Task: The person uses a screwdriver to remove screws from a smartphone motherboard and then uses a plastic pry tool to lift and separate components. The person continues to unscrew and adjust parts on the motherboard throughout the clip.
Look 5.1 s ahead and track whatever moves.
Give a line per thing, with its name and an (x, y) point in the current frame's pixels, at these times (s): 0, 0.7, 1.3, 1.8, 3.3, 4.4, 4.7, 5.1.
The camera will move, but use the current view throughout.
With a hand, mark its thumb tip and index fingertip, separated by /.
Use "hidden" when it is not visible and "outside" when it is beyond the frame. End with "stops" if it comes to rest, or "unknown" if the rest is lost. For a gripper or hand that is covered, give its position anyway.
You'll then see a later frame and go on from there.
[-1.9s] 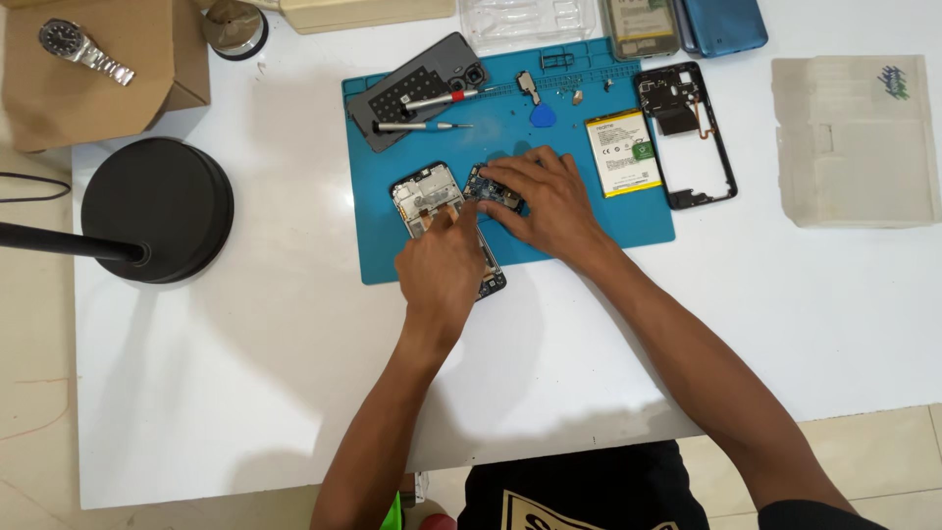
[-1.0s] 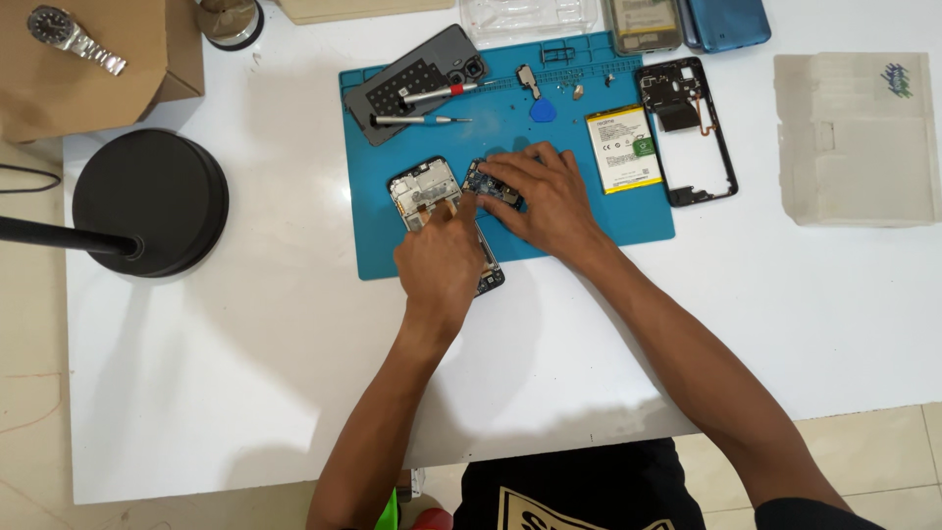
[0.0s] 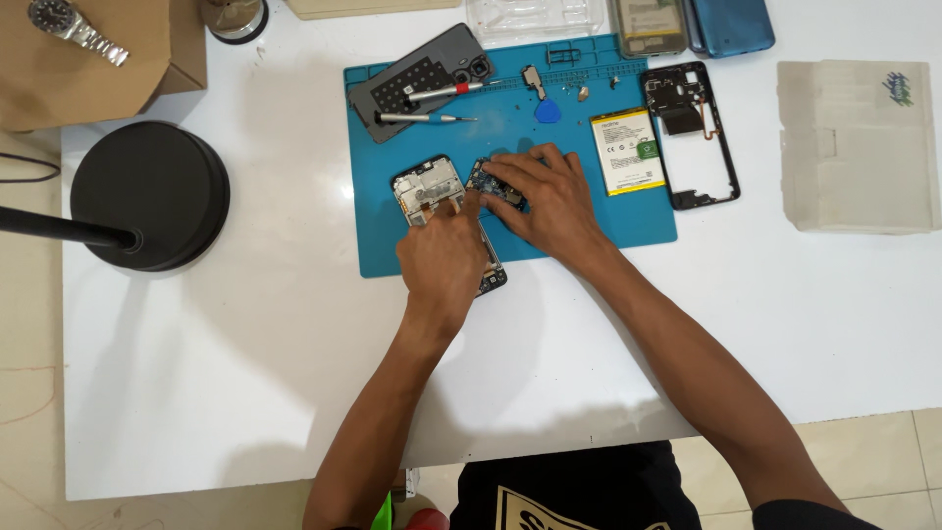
left hand: (463, 223)/(470, 194) (464, 221)/(473, 191) (464, 223)/(474, 195) (466, 226)/(473, 191) (466, 226)/(473, 194) (468, 223)/(475, 187) (469, 222)/(476, 188) (472, 202)/(470, 182)

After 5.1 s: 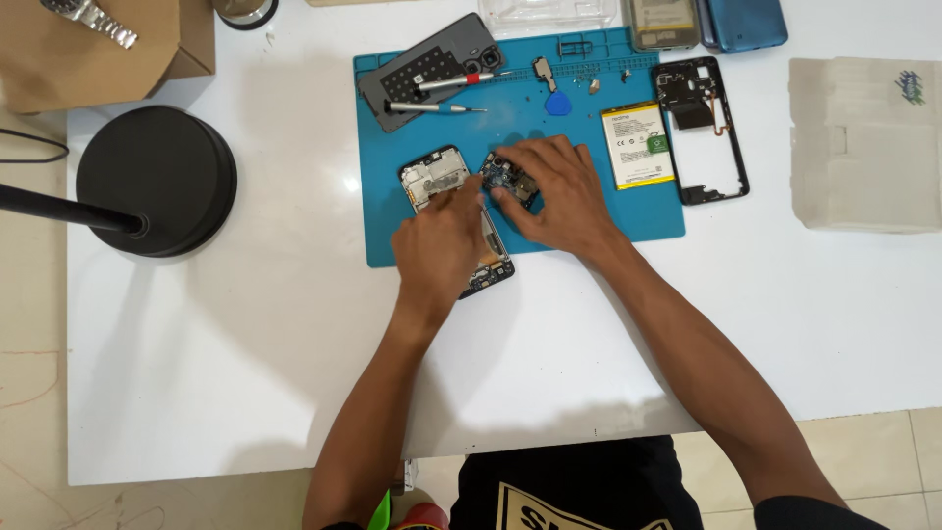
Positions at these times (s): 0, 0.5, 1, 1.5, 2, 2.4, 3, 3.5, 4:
smartphone motherboard: (509, 180) (510, 183) (504, 192) (497, 192) stops
silver screwdriver with yellow band: hidden (471, 189) (458, 193) (470, 196) (484, 200) (472, 201) (467, 206) stops
open phone chassis with orange flex cables: (455, 219) (455, 219) (426, 220) stops
left hand: (478, 195)/(476, 175) (508, 220)/(465, 196) (456, 240)/(444, 199) (474, 214)/(469, 188) (485, 208)/(481, 187) (471, 209)/(471, 194) (477, 216)/(472, 197) (472, 223)/(473, 192) (476, 223)/(475, 200)
right hand: (491, 192)/(491, 144) (519, 227)/(490, 137) (480, 234)/(507, 143) (480, 224)/(495, 152) (506, 162)/(491, 152) (514, 147)/(515, 154) (475, 214)/(482, 155) (481, 211)/(480, 163) (483, 213)/(480, 162)

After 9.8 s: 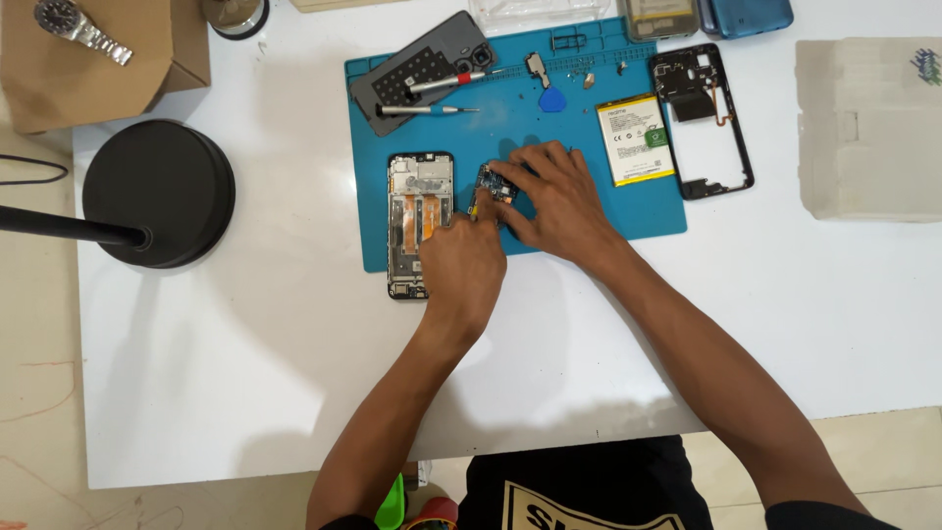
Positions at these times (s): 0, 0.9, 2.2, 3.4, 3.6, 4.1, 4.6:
silver screwdriver with yellow band: (474, 211) (477, 202) hidden (469, 212) (467, 206) (461, 189) (474, 194)
left hand: (481, 226)/(479, 185) (483, 219)/(482, 180) (480, 214)/(470, 204) (475, 219)/(478, 184) (479, 211)/(476, 189) (501, 212)/(463, 181) (517, 230)/(482, 187)
right hand: (489, 207)/(484, 161) (493, 202)/(486, 158) (479, 205)/(488, 161) (487, 206)/(493, 172) (486, 208)/(492, 169) (487, 240)/(487, 211) (488, 252)/(502, 229)

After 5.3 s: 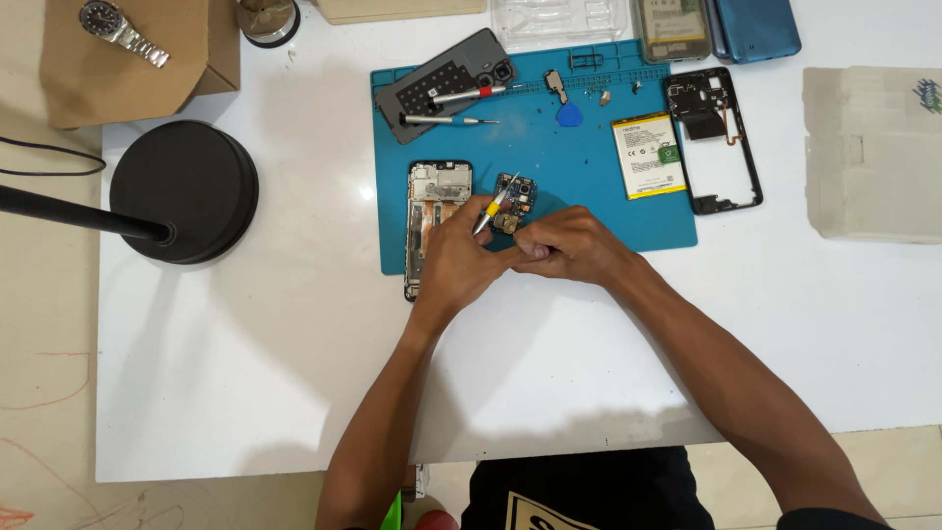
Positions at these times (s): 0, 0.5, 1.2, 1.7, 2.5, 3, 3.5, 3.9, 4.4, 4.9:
left hand: (534, 244)/(506, 203) (518, 248)/(504, 203) (530, 248)/(502, 200) (484, 204)/(481, 194) (489, 218)/(483, 204) (487, 231)/(483, 202) (491, 231)/(488, 201) stops
right hand: (505, 260)/(530, 250) (496, 267)/(500, 254) (490, 265)/(507, 254) (503, 229)/(532, 174) (495, 222)/(510, 166) (496, 222)/(496, 196) (498, 224)/(493, 197) (498, 224)/(491, 198) (500, 225)/(496, 200) (503, 225)/(498, 202)

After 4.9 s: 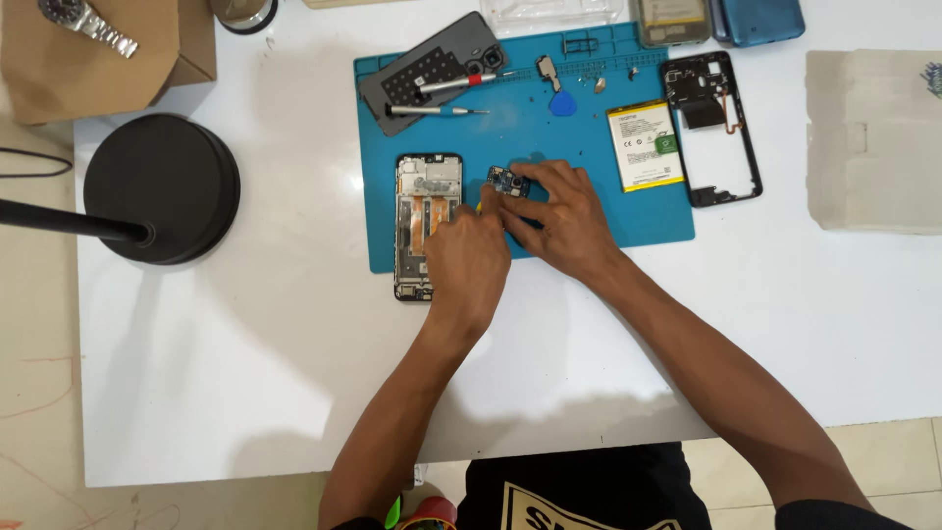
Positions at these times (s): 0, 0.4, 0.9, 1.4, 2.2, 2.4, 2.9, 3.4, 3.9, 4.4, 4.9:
silver screwdriver with yellow band: (478, 208) (480, 212) (479, 210) (483, 210) (468, 199) (469, 199) (444, 184) (445, 175) (459, 197) stops
left hand: (486, 225)/(484, 187) (486, 226)/(483, 188) (487, 224)/(483, 188) (489, 222)/(485, 186) (490, 215)/(503, 194) (492, 213)/(504, 197) (469, 183)/(485, 179) (446, 182)/(460, 180) (466, 202)/(461, 188) stops
right hand: (496, 216)/(491, 193) (497, 214)/(491, 194) (497, 216)/(490, 194) (499, 214)/(491, 192) (502, 203)/(497, 157) (496, 204)/(488, 170) (525, 151)/(550, 167) (489, 238)/(495, 144) (488, 232)/(498, 176) (486, 231)/(493, 182) (486, 229)/(501, 183)

